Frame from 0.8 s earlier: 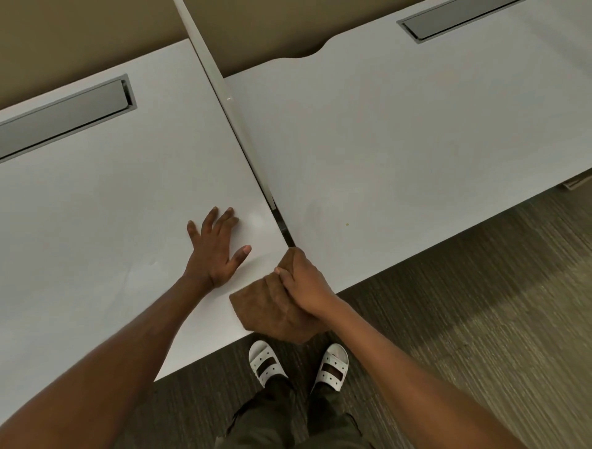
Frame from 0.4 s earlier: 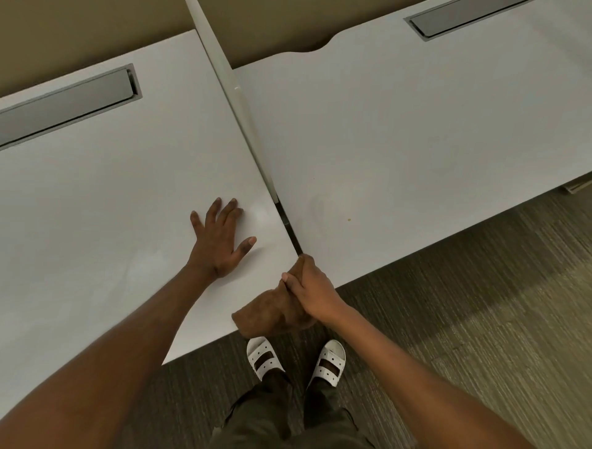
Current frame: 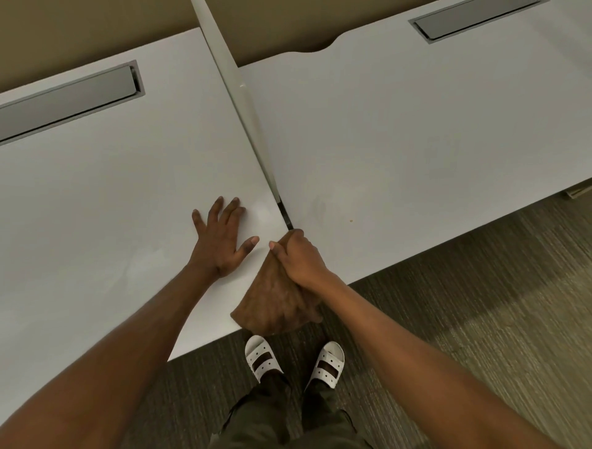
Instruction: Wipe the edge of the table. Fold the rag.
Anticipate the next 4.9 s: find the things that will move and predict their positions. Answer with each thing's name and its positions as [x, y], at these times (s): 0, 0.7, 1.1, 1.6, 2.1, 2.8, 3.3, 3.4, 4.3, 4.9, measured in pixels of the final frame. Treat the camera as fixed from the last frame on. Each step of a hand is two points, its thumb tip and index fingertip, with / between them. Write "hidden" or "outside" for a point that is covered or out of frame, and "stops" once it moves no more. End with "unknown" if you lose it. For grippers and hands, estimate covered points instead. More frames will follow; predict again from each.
brown rag: [276, 296] [277, 271] [274, 289] [276, 314] [319, 356] [293, 388] outside outside outside outside
left hand: [257, 235]/[242, 207] [254, 231]/[241, 207] [251, 232]/[241, 206] [268, 253]/[258, 232] [309, 297]/[301, 302] [284, 353]/[278, 350] [76, 423]/[89, 394] outside/[21, 413] outside outside
right hand: [269, 241]/[282, 244] [257, 205]/[272, 205] [271, 241]/[281, 241] [287, 280]/[298, 278] [309, 299]/[307, 301] [271, 338]/[274, 334] [228, 334]/[243, 319] [216, 367]/[227, 357] [74, 432]/[60, 441] outside

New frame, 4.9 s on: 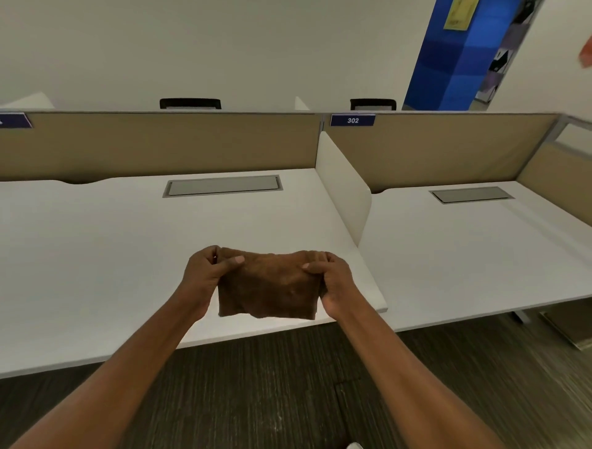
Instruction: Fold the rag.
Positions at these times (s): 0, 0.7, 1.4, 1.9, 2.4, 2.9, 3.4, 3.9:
brown rag: [270, 284] [274, 243] [291, 202] [284, 200] [292, 203] [301, 208] [300, 217] [297, 215]
left hand: [242, 256]/[237, 257] [246, 225]/[226, 202] [271, 195]/[246, 166] [265, 187]/[253, 185] [271, 184]/[264, 187] [281, 193]/[276, 197] [286, 211]/[274, 205] [290, 215]/[282, 208]
right hand: [301, 270]/[305, 259] [314, 216]/[320, 223] [316, 172]/[321, 188] [301, 196]/[309, 181] [310, 186]/[310, 183] [318, 192]/[317, 191] [313, 207]/[323, 201] [301, 212]/[306, 207]

